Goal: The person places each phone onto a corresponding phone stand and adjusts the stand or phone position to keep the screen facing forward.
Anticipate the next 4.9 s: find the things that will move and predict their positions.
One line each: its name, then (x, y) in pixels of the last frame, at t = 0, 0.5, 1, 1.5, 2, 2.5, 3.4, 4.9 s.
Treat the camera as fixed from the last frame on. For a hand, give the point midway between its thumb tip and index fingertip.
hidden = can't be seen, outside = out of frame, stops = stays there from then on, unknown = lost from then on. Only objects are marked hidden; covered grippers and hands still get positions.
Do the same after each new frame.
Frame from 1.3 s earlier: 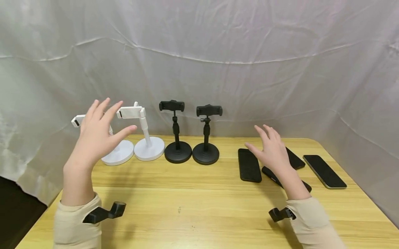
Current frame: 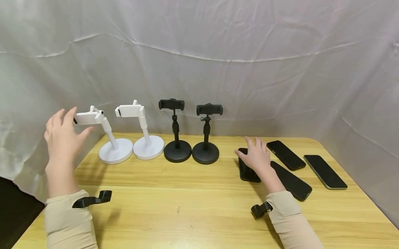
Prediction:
black smartphone: (248, 167) (248, 167) (248, 167) (248, 167) (249, 167) (247, 165) (246, 159) (251, 144)
right hand: (242, 143) (241, 148) (242, 151) (242, 152) (240, 151) (239, 148) (239, 141) (245, 128)

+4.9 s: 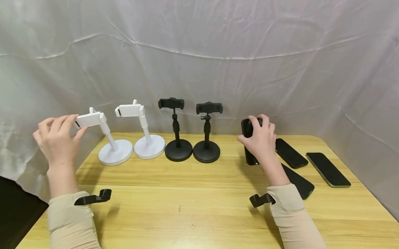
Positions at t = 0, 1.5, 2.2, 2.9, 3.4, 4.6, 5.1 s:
black smartphone: (251, 142) (237, 141) (227, 145) (211, 147) (200, 149) (175, 149) (170, 146)
right hand: (245, 126) (232, 126) (221, 132) (205, 136) (192, 140) (167, 142) (162, 139)

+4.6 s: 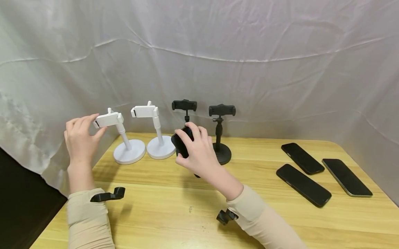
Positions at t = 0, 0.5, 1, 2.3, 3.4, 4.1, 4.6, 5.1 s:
black smartphone: (188, 150) (182, 147) (171, 146) (142, 140) (130, 135) (120, 125) (114, 124) (107, 123)
right hand: (179, 143) (174, 139) (163, 139) (133, 136) (122, 130) (111, 118) (105, 114) (97, 114)

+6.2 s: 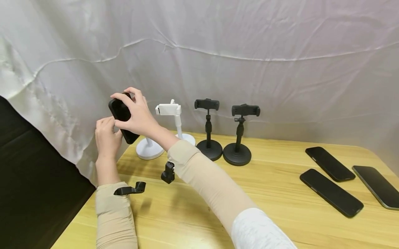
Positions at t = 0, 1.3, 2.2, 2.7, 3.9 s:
black smartphone: (125, 119) (127, 115) (130, 114) (132, 113) (135, 112)
right hand: (116, 109) (118, 106) (122, 106) (123, 105) (126, 102)

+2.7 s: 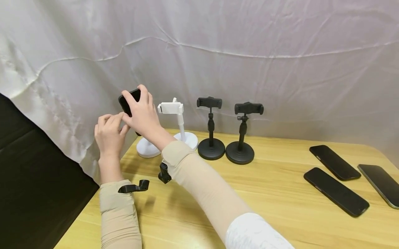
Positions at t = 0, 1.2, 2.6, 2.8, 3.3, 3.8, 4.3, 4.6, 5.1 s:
left hand: (127, 117) (128, 118) (123, 118) (123, 119) (121, 119) (121, 117) (117, 113) (118, 111) (124, 107)
right hand: (125, 103) (128, 101) (122, 101) (121, 101) (123, 103) (134, 109) (149, 117) (160, 123) (179, 134)

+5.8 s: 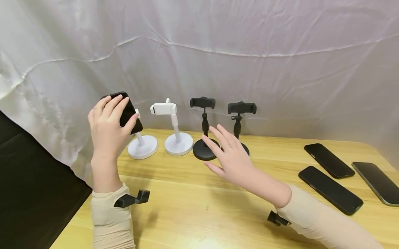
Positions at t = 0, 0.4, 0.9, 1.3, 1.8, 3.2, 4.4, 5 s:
left hand: (133, 106) (148, 110) (156, 112) (158, 113) (157, 108) stops
right hand: (205, 151) (223, 160) (243, 165) (259, 164) (277, 165) (298, 168) (303, 177) (305, 178)

